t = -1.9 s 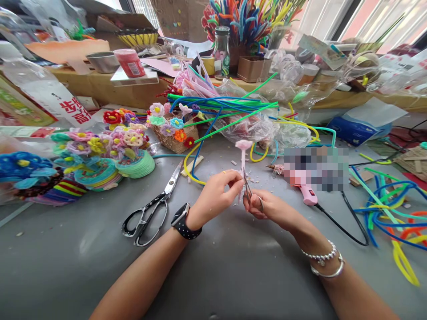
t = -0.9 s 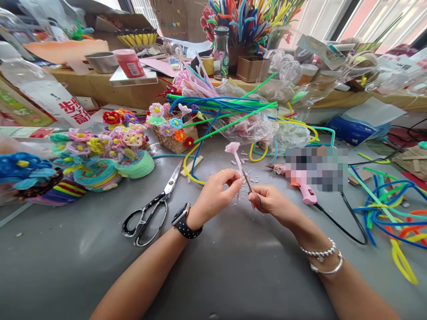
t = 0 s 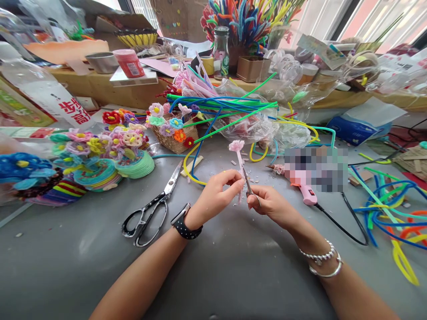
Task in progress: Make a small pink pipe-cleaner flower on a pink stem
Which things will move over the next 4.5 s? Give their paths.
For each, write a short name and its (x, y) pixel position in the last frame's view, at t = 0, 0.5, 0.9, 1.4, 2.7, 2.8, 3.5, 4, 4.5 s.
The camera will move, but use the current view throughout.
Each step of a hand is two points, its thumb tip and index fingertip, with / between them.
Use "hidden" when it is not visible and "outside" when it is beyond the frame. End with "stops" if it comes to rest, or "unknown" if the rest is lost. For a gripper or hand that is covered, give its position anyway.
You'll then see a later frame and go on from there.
pink pipe-cleaner flower with stem: (240, 163) (243, 166) (241, 166) (248, 170) (243, 166) (244, 167) (243, 169) (247, 172) (247, 171)
left hand: (244, 181)/(239, 192) (247, 187)/(242, 199) (246, 184)/(240, 193) (249, 186)/(243, 197) (244, 182)/(241, 194) (244, 184)/(241, 195) (243, 186)/(239, 197) (247, 189)/(245, 203) (248, 188)/(243, 201)
right hand: (247, 197)/(252, 207) (252, 196)/(254, 208) (244, 197)/(254, 206) (260, 196)/(251, 209) (248, 195)/(249, 209) (251, 196)/(249, 211) (249, 197)/(249, 210) (256, 202)/(253, 207) (251, 199)/(252, 206)

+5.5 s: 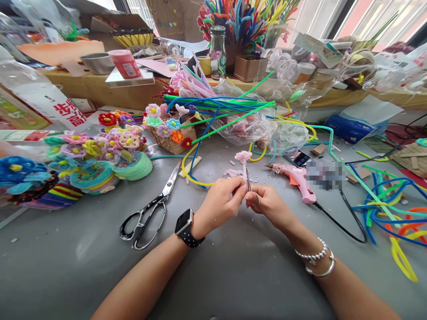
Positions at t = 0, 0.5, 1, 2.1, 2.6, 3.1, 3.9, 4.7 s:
pink pipe-cleaner flower with stem: (245, 172) (246, 169) (226, 160) (225, 159) (215, 148) (219, 150) (211, 149) (222, 150)
small silver scissors: (249, 184) (252, 184) (251, 185) (259, 179) (242, 194) stops
left hand: (248, 187)/(241, 201) (244, 184)/(242, 199) (234, 170)/(238, 179) (242, 176)/(244, 173) (229, 166)/(234, 163) (231, 168)/(237, 166) (223, 164)/(229, 158) (230, 168)/(237, 164)
right hand: (246, 194)/(250, 205) (249, 192)/(250, 205) (263, 184)/(251, 213) (242, 191)/(243, 198) (243, 210)/(239, 216) (235, 219)/(242, 219) (231, 206)/(258, 210) (235, 216)/(249, 217)

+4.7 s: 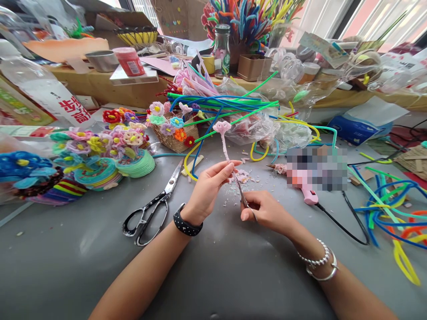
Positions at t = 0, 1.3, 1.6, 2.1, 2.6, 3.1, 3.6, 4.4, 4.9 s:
pink pipe-cleaner flower with stem: (225, 148) (225, 148) (223, 147) (235, 154) (231, 156) (229, 155) (229, 154) stops
small silver scissors: (242, 196) (243, 194) (244, 192) (260, 177) (254, 180) (242, 198) (236, 196) stops
left hand: (233, 167)/(240, 163) (234, 166)/(242, 166) (231, 165)/(239, 165) (243, 173)/(252, 174) (234, 168)/(241, 169) (235, 167)/(240, 168) (233, 166)/(237, 167) stops
right hand: (238, 214)/(251, 216) (234, 211)/(256, 211) (235, 208)/(261, 209) (243, 190)/(241, 197) (243, 191)/(250, 206) (250, 219)/(235, 225) (235, 213)/(236, 226) (242, 213)/(239, 227) (240, 212)/(241, 223)

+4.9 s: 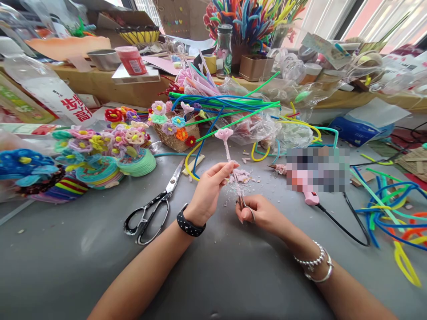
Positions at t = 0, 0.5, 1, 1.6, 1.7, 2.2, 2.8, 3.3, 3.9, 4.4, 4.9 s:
pink pipe-cleaner flower with stem: (228, 153) (227, 152) (227, 153) (243, 148) (244, 147) (254, 150) (257, 150) (252, 147) (255, 150) (255, 150) (253, 155)
small silver scissors: (240, 194) (240, 194) (240, 196) (248, 193) (249, 193) (252, 182) stops
left hand: (233, 164)/(239, 166) (233, 165)/(238, 166) (233, 165)/(238, 166) (248, 175)/(243, 175) (251, 178)/(245, 182) (254, 182)/(249, 191) (253, 183)/(249, 193) (254, 182)/(248, 190) (254, 183)/(249, 193) (255, 185)/(250, 193) (254, 182)/(248, 190)
right hand: (242, 212)/(242, 223) (240, 210)/(243, 225) (237, 209)/(242, 224) (236, 197)/(256, 209) (236, 196)/(254, 209) (261, 199)/(249, 214) (263, 198)/(252, 215) (256, 199)/(255, 213) (260, 196)/(257, 212) (252, 194)/(259, 208) (255, 196)/(255, 214)

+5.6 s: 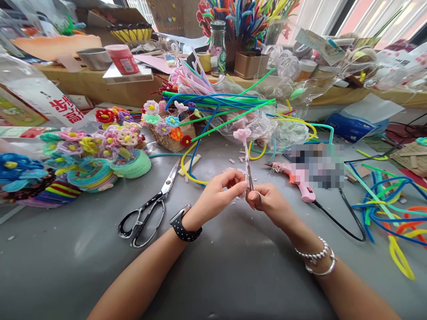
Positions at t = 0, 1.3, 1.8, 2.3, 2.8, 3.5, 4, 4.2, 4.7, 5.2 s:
pink pipe-cleaner flower with stem: (247, 155) (251, 159) (260, 165) (254, 161) (259, 163) (254, 162) (247, 164) (251, 167) (250, 165) (249, 163)
small silver scissors: (250, 180) (254, 177) (264, 173) (256, 177) (261, 175) (257, 177) (251, 179) (254, 179) (255, 179) (257, 177)
left hand: (249, 183)/(243, 191) (252, 187)/(247, 196) (255, 194)/(251, 204) (252, 187)/(249, 197) (253, 191)/(251, 200) (253, 191)/(249, 199) (250, 186)/(246, 199) (251, 192)/(248, 204) (252, 191)/(245, 204) (248, 186)/(243, 199)
right hand: (249, 193)/(257, 208) (256, 189)/(258, 205) (269, 181)/(264, 201) (265, 190)/(252, 206) (268, 184)/(256, 203) (254, 189)/(259, 204) (247, 191)/(252, 208) (262, 193)/(251, 208) (254, 192)/(259, 209) (254, 187)/(263, 206)

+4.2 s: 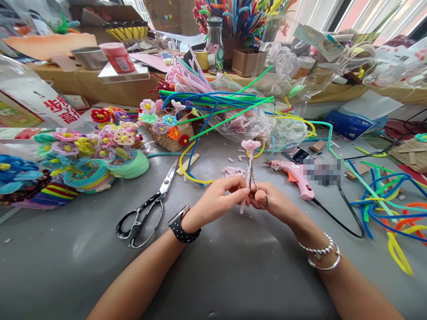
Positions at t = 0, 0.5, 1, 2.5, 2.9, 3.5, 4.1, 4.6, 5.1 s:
pink pipe-cleaner flower with stem: (249, 166) (249, 164) (247, 162) (228, 163) (236, 171) (231, 153) (227, 152) (219, 148) (223, 149)
small silver scissors: (252, 178) (253, 178) (255, 175) (254, 183) (255, 183) (260, 178) (257, 178) (244, 191) (238, 197)
left hand: (249, 190)/(247, 203) (250, 190)/(244, 203) (247, 185)/(242, 198) (228, 176)/(225, 185) (233, 182)/(229, 190) (232, 170)/(231, 178) (238, 173)/(239, 172) (226, 163)/(232, 166) (230, 166)/(235, 169)
right hand: (260, 192)/(249, 207) (253, 191)/(258, 208) (252, 186)/(262, 205) (255, 193)/(254, 215) (251, 190)/(250, 209) (256, 181)/(252, 202) (238, 191)/(238, 196) (244, 211)/(232, 215) (232, 221)/(236, 228)

